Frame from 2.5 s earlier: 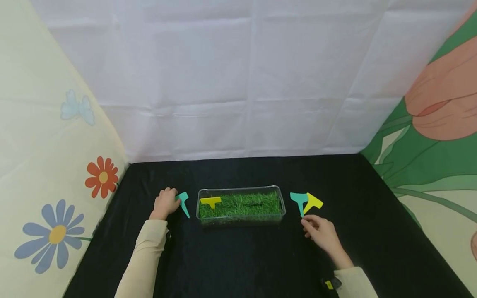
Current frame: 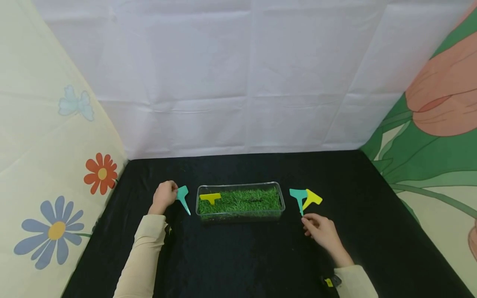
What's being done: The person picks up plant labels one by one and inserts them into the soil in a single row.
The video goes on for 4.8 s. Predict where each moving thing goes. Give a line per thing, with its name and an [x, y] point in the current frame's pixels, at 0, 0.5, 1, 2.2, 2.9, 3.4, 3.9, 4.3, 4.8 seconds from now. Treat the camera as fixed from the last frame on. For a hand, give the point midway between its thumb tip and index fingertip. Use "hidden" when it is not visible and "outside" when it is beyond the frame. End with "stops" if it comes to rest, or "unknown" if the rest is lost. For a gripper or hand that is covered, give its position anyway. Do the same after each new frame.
teal T-shaped plant label: [183, 195] [183, 194] [184, 193] [186, 184] [187, 179] [191, 176] [197, 175] [202, 174] [208, 175]
left hand: [185, 190] [186, 189] [189, 189] [190, 181] [191, 177] [194, 174] [200, 173] [205, 173] [211, 173]

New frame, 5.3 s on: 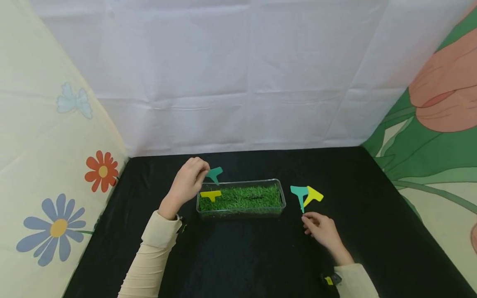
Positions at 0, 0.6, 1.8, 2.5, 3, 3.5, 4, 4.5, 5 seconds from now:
teal T-shaped plant label: [214, 174] [219, 175] [225, 180] [228, 185] [228, 187] [228, 188] stops
left hand: [218, 171] [222, 173] [230, 178] [234, 182] [234, 184] [233, 187] stops

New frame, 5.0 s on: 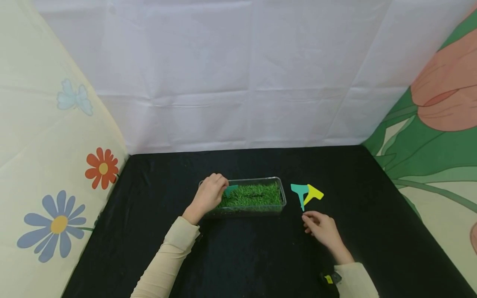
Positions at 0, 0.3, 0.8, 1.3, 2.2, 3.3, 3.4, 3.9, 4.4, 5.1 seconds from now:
left hand: [237, 187] [237, 187] [238, 188] [238, 188] [237, 187] [232, 185] [229, 184] [212, 183] [198, 190] [194, 195]

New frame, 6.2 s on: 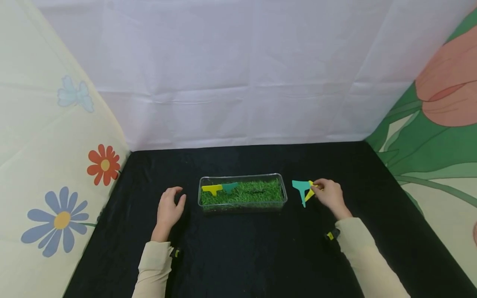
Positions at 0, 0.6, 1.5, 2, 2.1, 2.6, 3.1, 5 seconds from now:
teal T-shaped plant label: [301, 188] [301, 188] [301, 188] [301, 188] [301, 188] [301, 187] [301, 186] [305, 178]
right hand: [324, 185] [323, 182] [319, 182] [318, 184] [318, 184] [319, 184] [318, 182] [326, 173]

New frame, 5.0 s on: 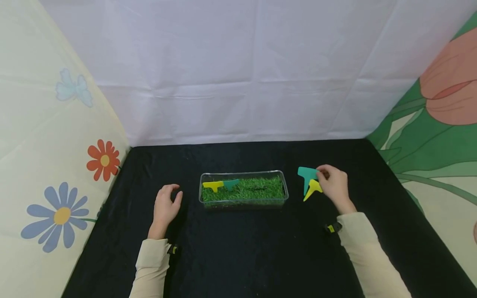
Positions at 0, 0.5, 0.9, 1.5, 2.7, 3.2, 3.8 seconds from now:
teal T-shaped plant label: [307, 175] [308, 174] [310, 171] [310, 169] [300, 168] [294, 169] [287, 168]
right hand: [328, 171] [330, 170] [332, 168] [333, 167] [322, 164] [316, 165] [308, 165]

